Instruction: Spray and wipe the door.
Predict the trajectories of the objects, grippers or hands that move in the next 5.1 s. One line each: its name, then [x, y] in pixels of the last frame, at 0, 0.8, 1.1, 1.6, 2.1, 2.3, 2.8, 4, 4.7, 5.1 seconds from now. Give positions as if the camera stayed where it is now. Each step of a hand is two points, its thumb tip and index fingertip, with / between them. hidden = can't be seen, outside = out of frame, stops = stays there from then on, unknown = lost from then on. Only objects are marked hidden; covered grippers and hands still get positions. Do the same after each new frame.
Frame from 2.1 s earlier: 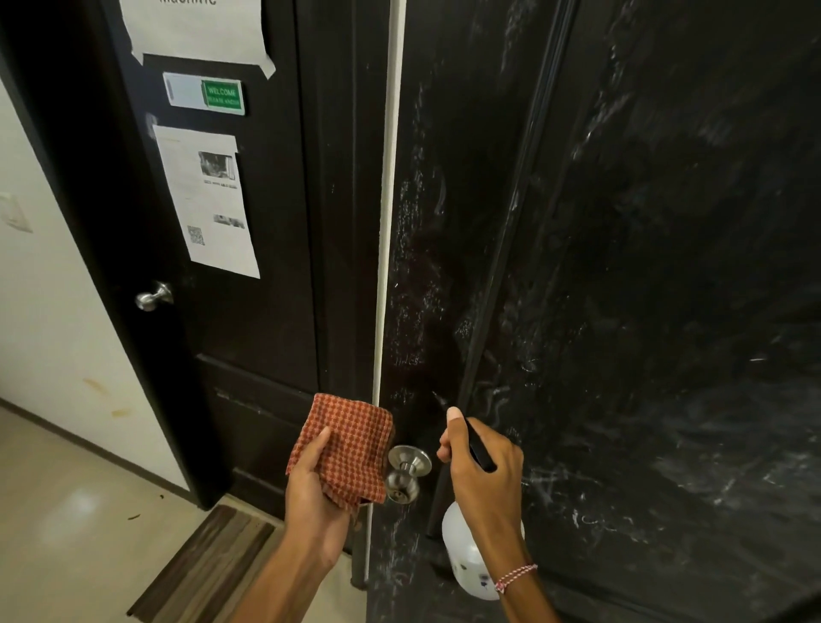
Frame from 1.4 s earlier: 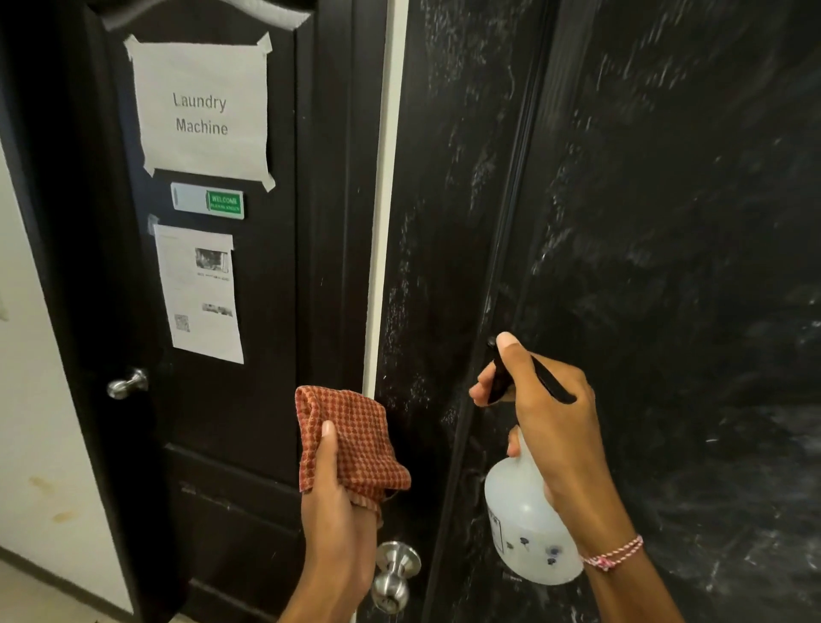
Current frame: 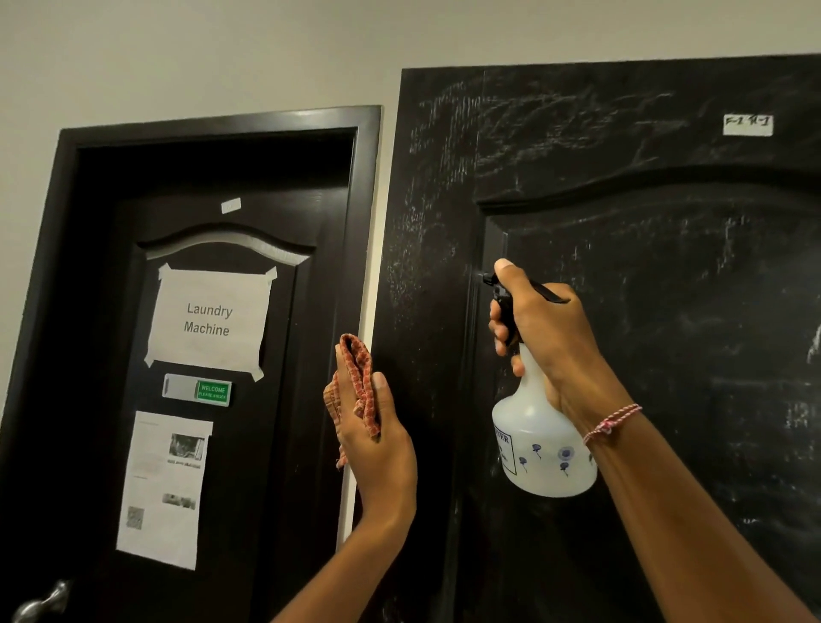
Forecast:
red checkered rag: [355, 392] [355, 350] [358, 331] [362, 309] [363, 296] [357, 293] [400, 147] [416, 232] [407, 325] [401, 373]
white spray bottle with black trigger: [540, 419] [528, 306] [534, 280] [550, 229] [540, 215] [530, 236] [548, 306] [538, 349] [524, 413] [525, 446]
left hand: [380, 380]/[341, 358] [378, 341]/[338, 318] [381, 320]/[342, 297] [381, 291]/[351, 271] [380, 280]/[355, 261] [370, 279]/[345, 264] [456, 118]/[428, 94] [475, 259]/[461, 201] [466, 359]/[450, 301] [461, 402]/[444, 344]
right hand: [500, 262]/[489, 313] [509, 156]/[494, 206] [495, 134]/[486, 185] [508, 107]/[499, 147] [484, 87]/[475, 135] [498, 101]/[478, 155] [547, 153]/[515, 202] [553, 196]/[511, 239] [534, 264]/[495, 302] [535, 296]/[497, 332]

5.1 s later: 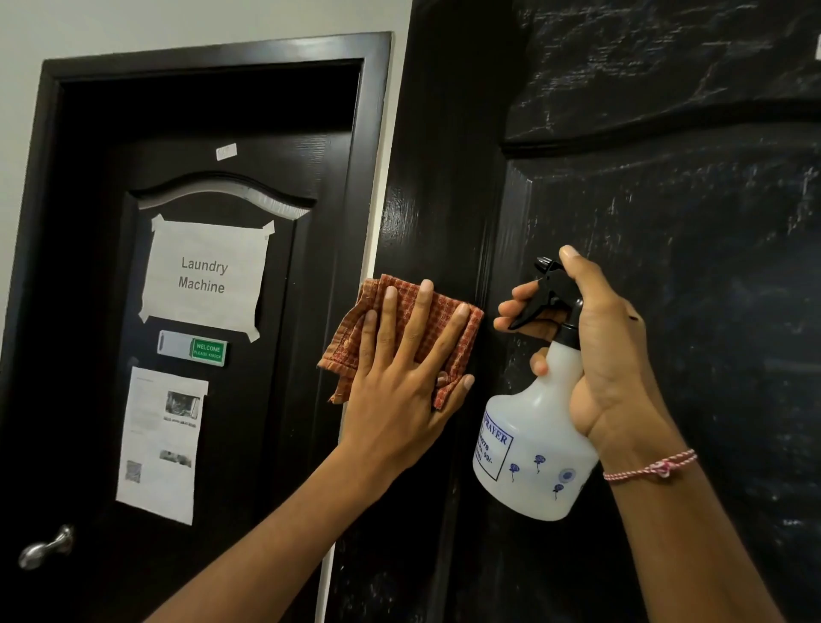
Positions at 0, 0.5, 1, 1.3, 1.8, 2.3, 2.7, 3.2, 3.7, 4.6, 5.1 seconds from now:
red checkered rag: [400, 339] [419, 164] [439, 22] [444, 0] [424, 134] [404, 288] [393, 385] [379, 495] outside [393, 579] [404, 458]
white spray bottle with black trigger: [538, 428] [544, 376] [558, 279] [560, 256] [548, 313] [525, 428] [516, 551] outside outside outside outside
left hand: [466, 374]/[450, 309] [481, 189]/[472, 127] [505, 33]/outside [510, 14]/outside [481, 162]/[478, 100] [459, 320]/[451, 260] [450, 418]/[440, 357] [437, 538]/[426, 469] outside [452, 616]/[443, 538] [461, 491]/[452, 429]
right hand: [563, 252]/[513, 296] [576, 191]/[523, 241] [587, 89]/[531, 151] [587, 59]/[530, 125] [577, 123]/[520, 180] [555, 245]/[502, 290] [515, 372]/[481, 414] [478, 501]/[453, 545] outside outside [519, 605]/outside

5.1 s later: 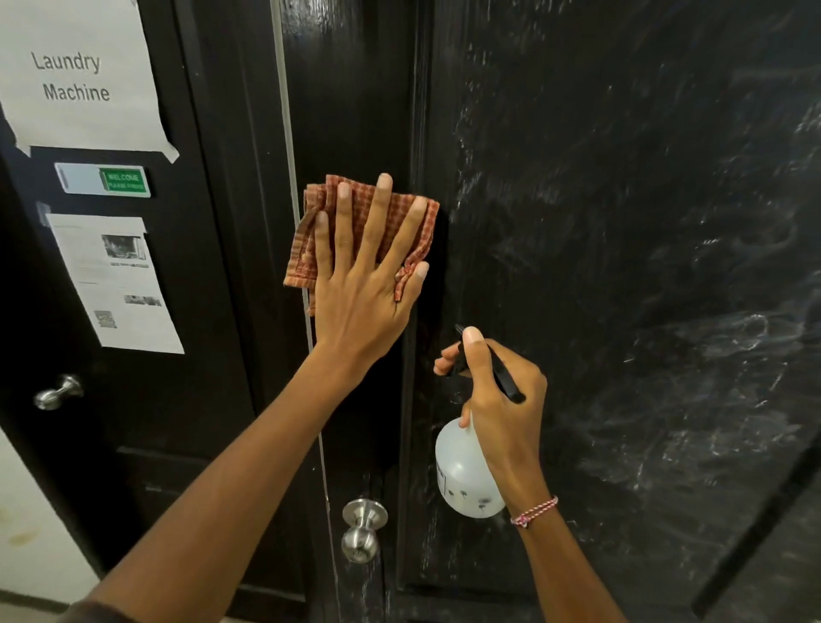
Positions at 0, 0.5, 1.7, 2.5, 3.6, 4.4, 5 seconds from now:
red checkered rag: [361, 239] [361, 406] [358, 281] [354, 68] outside outside outside
white spray bottle with black trigger: [467, 456] [461, 501] [487, 451] [508, 339] outside outside outside
left hand: [420, 262]/[406, 204] [404, 439]/[406, 390] [404, 309]/[397, 249] [418, 97]/[389, 8] outside outside outside
right hand: [473, 334]/[446, 360] [464, 381]/[441, 411] [480, 295]/[457, 342] [497, 159]/[469, 224] outside outside outside

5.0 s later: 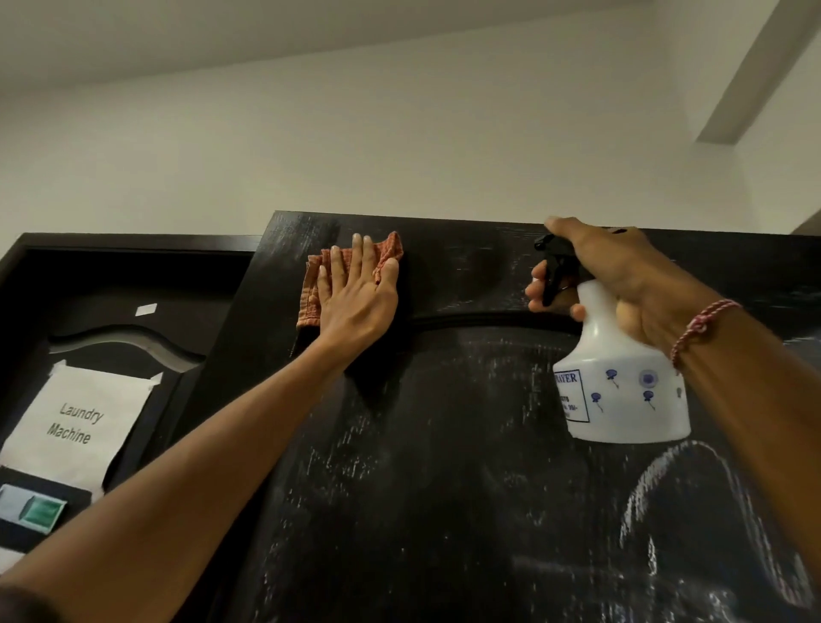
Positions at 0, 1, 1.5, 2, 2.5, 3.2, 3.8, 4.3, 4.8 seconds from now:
red checkered rag: [346, 276] [340, 255] [357, 230] [316, 271] [425, 242] [392, 256] [452, 270] [463, 272] [463, 270]
white spray bottle with black trigger: [616, 365] [573, 380] [544, 369] [604, 373] [620, 364] [695, 382] [746, 391] [763, 399] [748, 400]
left hand: [388, 261]/[364, 235] [381, 251]/[348, 223] [399, 250]/[394, 210] [343, 294]/[350, 250] [463, 262]/[456, 218] [443, 248]/[403, 216] [447, 258]/[448, 238] [466, 265]/[457, 230] [502, 257]/[460, 216]
right hand: [544, 223]/[534, 271] [519, 236]/[504, 286] [500, 232]/[484, 278] [546, 223]/[533, 268] [564, 211]/[549, 260] [638, 215]/[616, 265] [691, 217]/[663, 268] [704, 219]/[675, 272] [691, 224]/[663, 276]

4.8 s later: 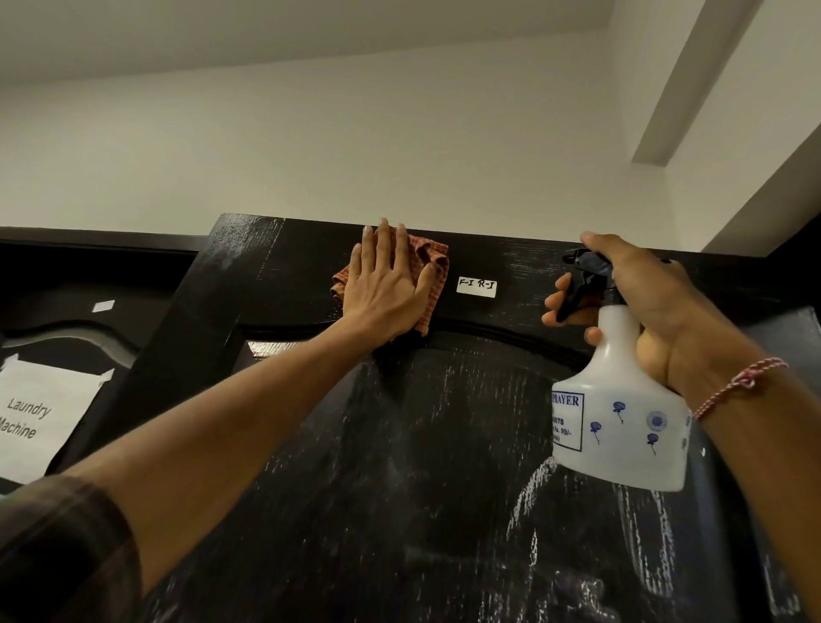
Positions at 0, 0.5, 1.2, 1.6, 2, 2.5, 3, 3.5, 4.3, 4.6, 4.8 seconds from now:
red checkered rag: [395, 275] [401, 271] [445, 284] [502, 290] [554, 289] [607, 286] [680, 290] [709, 312] [696, 349] [605, 326] [553, 317]
white spray bottle with black trigger: [620, 402] [632, 405] [743, 431] [800, 432] outside outside outside outside outside outside outside
left hand: [430, 264]/[395, 224] [437, 254]/[400, 215] [485, 267]/[448, 228] [543, 274]/[503, 234] [596, 272]/[553, 231] [659, 269]/[613, 227] [734, 276]/[687, 230] [779, 312]/[744, 256] [752, 349]/[719, 288] [661, 328]/[635, 269] [605, 319]/[582, 262]
right hand: [577, 238]/[555, 286] [579, 257]/[565, 298] [652, 271]/[644, 320] [718, 268]/[706, 315] [747, 271]/[732, 322] outside outside outside outside outside/[787, 364] [753, 307]/[722, 360]

